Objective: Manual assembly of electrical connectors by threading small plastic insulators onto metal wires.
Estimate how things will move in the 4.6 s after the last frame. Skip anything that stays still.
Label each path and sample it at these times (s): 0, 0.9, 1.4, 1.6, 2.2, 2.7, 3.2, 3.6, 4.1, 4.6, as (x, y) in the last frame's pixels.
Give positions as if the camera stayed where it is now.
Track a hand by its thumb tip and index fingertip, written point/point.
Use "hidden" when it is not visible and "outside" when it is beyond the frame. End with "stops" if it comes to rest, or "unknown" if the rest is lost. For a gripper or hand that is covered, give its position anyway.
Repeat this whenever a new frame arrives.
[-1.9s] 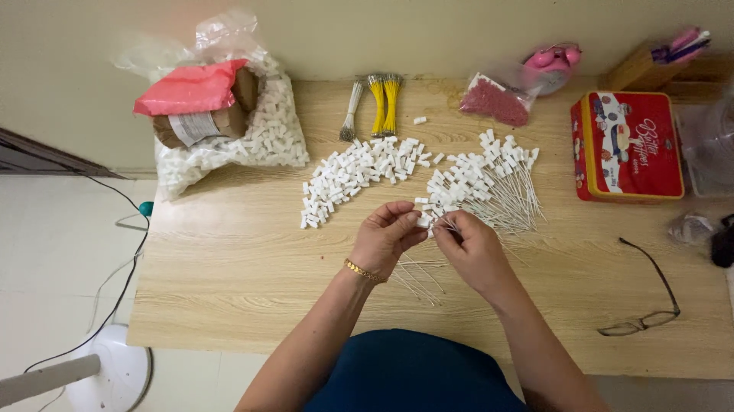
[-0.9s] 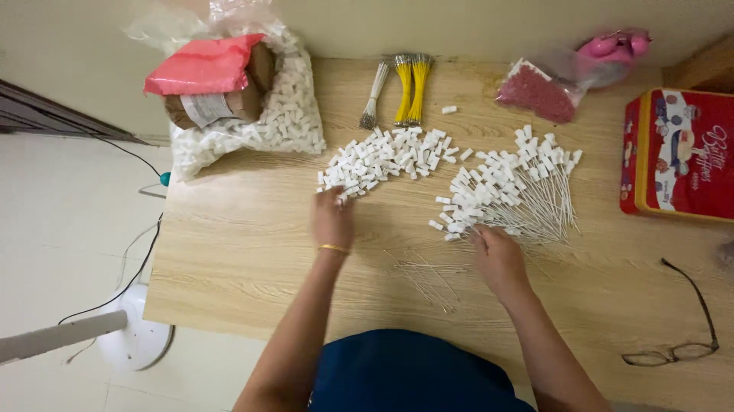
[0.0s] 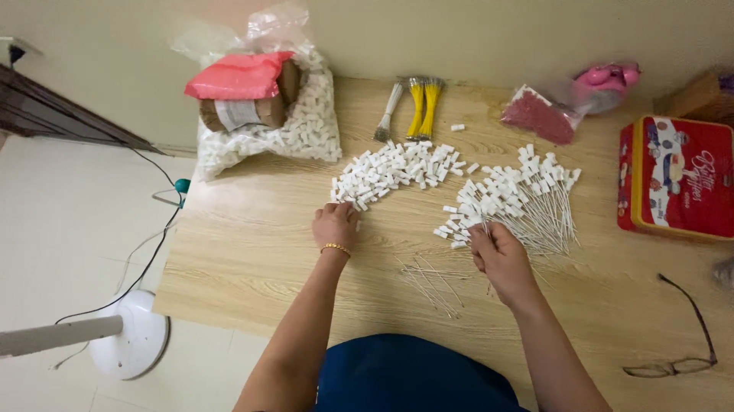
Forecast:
small bunch of white wires: (485, 227) (475, 234) (489, 231) (486, 233) (482, 235) (471, 241) (467, 239) (476, 241) (480, 228) (479, 235)
white plastic insulator: hidden (375, 218) (441, 222) (443, 224) (445, 227) (447, 234) (443, 235) (456, 242) stops
left hand: (355, 215)/(349, 206) (379, 227)/(372, 222) (442, 232)/(439, 215) (441, 231)/(443, 215) (441, 233)/(444, 219) (445, 240)/(447, 228) (442, 239)/(444, 228) (440, 237)/(436, 219) (363, 212)/(350, 204) (380, 220)/(380, 206)
right hand: (476, 232)/(470, 235) (462, 239)/(458, 236) (471, 236)/(472, 234) (467, 238)/(468, 235) (470, 238)/(468, 237) (461, 246)/(459, 246) (459, 244)/(458, 242) (467, 243)/(466, 242) (474, 235)/(474, 221) (461, 237)/(458, 231)

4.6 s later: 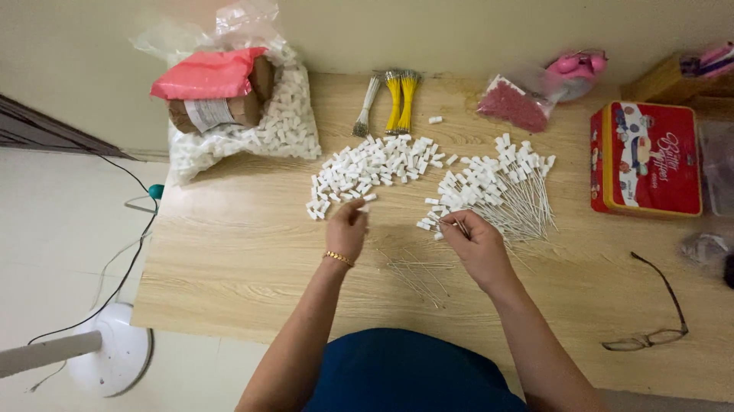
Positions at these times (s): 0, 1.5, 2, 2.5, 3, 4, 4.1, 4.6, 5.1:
white plastic insulator: (362, 209) (429, 215) (442, 238) (441, 234) (441, 234) hidden hidden hidden hidden
white plastic insulator: hidden (364, 207) (383, 211) (401, 214) (425, 214) (428, 217) (427, 218) (433, 224) (439, 240)
white plastic insulator: (369, 197) (369, 197) (369, 197) (369, 197) (369, 197) (369, 197) (369, 197) (369, 197) (389, 202)
left hand: (365, 218)/(364, 204) (434, 222)/(426, 211) (366, 219)/(360, 206) (393, 214)/(398, 208) (408, 205)/(422, 204) (412, 207)/(423, 208) (414, 208)/(424, 208) (422, 213)/(428, 217) (370, 209)/(371, 201)
right hand: (444, 230)/(441, 224) (447, 231)/(448, 229) (462, 239)/(457, 234) (442, 228)/(441, 221) (446, 225)/(445, 222) (447, 227)/(446, 227) (447, 226)/(446, 225) (442, 228)/(446, 237) (460, 233)/(458, 230)

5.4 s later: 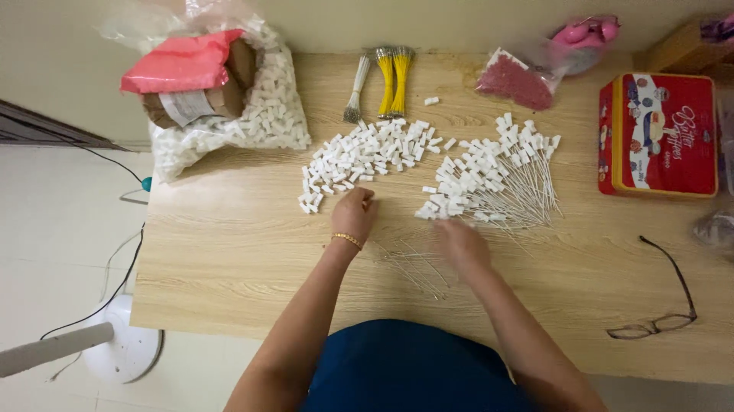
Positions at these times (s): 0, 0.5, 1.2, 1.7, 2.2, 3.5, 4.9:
handful of metal-tipped white wires: (419, 268) (419, 268) (419, 268) (419, 268) (419, 268) (405, 265) (383, 259)
white plastic insulator: (397, 194) (416, 199) (426, 203) (428, 206) (435, 209) hidden hidden
left hand: (375, 206)/(372, 198) (406, 195)/(412, 182) (410, 196)/(417, 185) (415, 199)/(421, 190) (426, 201)/(428, 193) (377, 265)/(373, 262) (352, 269)/(354, 252)
right hand: (443, 233)/(431, 226) (431, 215)/(429, 211) (449, 214)/(447, 213) (442, 218)/(438, 212) (448, 217)/(448, 217) (425, 253)/(432, 252) (405, 271)/(413, 272)

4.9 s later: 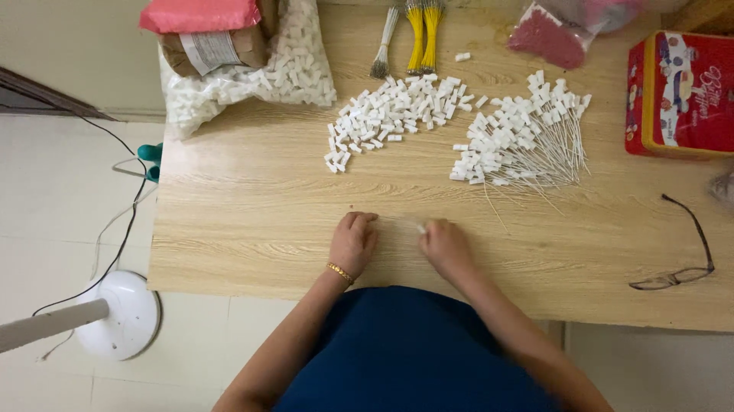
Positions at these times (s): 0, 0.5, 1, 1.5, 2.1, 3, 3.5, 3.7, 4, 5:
handful of metal-tipped white wires: (405, 224) (429, 215) (426, 231) (420, 226) (439, 206) (458, 191) (461, 187) (464, 186) (450, 192) (457, 184)
white plastic insulator: hidden hidden hidden hidden (333, 177) (383, 171) (419, 183) stops
left hand: (372, 235)/(375, 218) (366, 175)/(379, 170) (409, 193)/(422, 194) (414, 189)/(436, 199) (347, 183)/(330, 175) (379, 180)/(379, 165) (408, 185)/(415, 172) (404, 183)/(413, 171) (408, 185)/(417, 176) (405, 179)/(414, 172)
right hand: (423, 237)/(431, 239) (439, 224)/(432, 229) (436, 241)/(430, 241) (422, 235)/(416, 237) (423, 217)/(425, 213) (430, 199)/(437, 189) (445, 195)/(446, 190) (448, 193)/(450, 189) (438, 197)/(439, 197) (445, 190)/(446, 186)

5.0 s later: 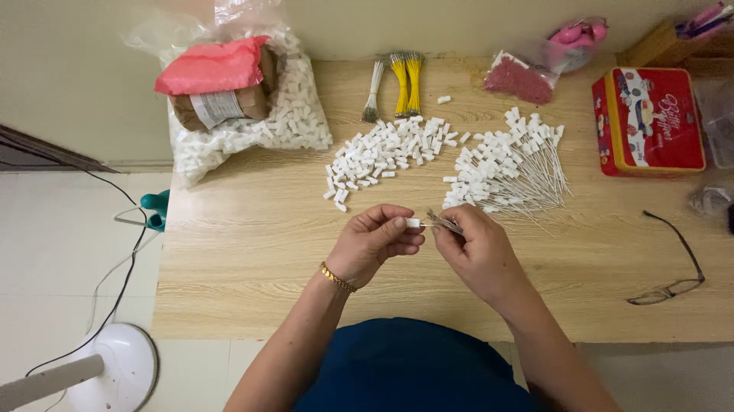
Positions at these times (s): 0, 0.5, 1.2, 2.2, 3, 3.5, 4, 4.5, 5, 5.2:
handful of metal-tipped white wires: (447, 224) (428, 235) (464, 213) (449, 221) (447, 219) (446, 226) (455, 228) (474, 221) (470, 206) (455, 218)
white plastic insulator: (413, 222) (413, 233) (451, 219) hidden hidden hidden hidden hidden hidden hidden
white plastic insulator: (341, 207) (341, 207) (336, 214) hidden (421, 220) (423, 223) (431, 221) (449, 226) (449, 220) hidden
left hand: (401, 219)/(408, 213) (403, 229)/(407, 224) (343, 219)/(332, 217) (419, 222)/(419, 221) (410, 215)/(414, 212) (415, 216)/(416, 215) (395, 216)/(386, 208) (342, 214)/(337, 209) (399, 216)/(403, 206) (422, 216)/(424, 207)
right hand: (437, 230)/(438, 225) (422, 241)/(424, 237) (455, 219)/(459, 211) (433, 229)/(432, 225) (435, 227)/(432, 223) (436, 234)/(435, 233) (449, 234)/(450, 227) (469, 225)/(467, 223) (470, 213)/(466, 201) (448, 227)/(447, 220)

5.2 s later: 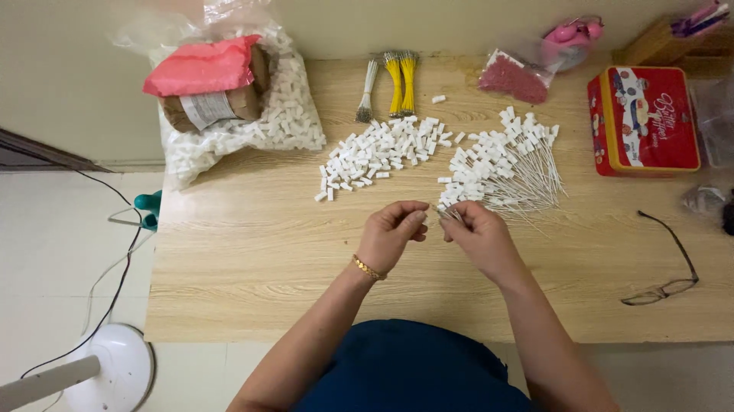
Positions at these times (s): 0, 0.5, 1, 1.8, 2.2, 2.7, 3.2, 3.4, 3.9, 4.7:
handful of metal-tipped white wires: (454, 215) (443, 218) (455, 217) (452, 217) (454, 220) (498, 213) (455, 223) (449, 221) (457, 216) (458, 221)
white plastic insulator: hidden hidden (418, 210) (426, 213) (441, 217) (445, 226) (446, 240) (446, 240) hidden hidden
white plastic insulator: hidden hidden (319, 197) (319, 197) (319, 197) (319, 197) (314, 205) (332, 206) (410, 212) (426, 217)
left hand: (421, 214)/(423, 205) (421, 213)/(422, 212) (411, 207)/(413, 196) (415, 212)/(418, 203) (430, 217)/(430, 212) (440, 236)/(441, 227) (324, 211)/(314, 201) (324, 210)/(320, 205) (407, 208)/(410, 197) (413, 215)/(419, 209)
right hand: (447, 225)/(446, 218) (438, 224)/(435, 224) (440, 223)/(442, 218) (440, 226)/(440, 221) (447, 227)/(448, 225) (502, 215)/(497, 215) (455, 229)/(454, 221) (443, 226)/(439, 221) (440, 225)/(441, 217) (444, 228)/(445, 224)

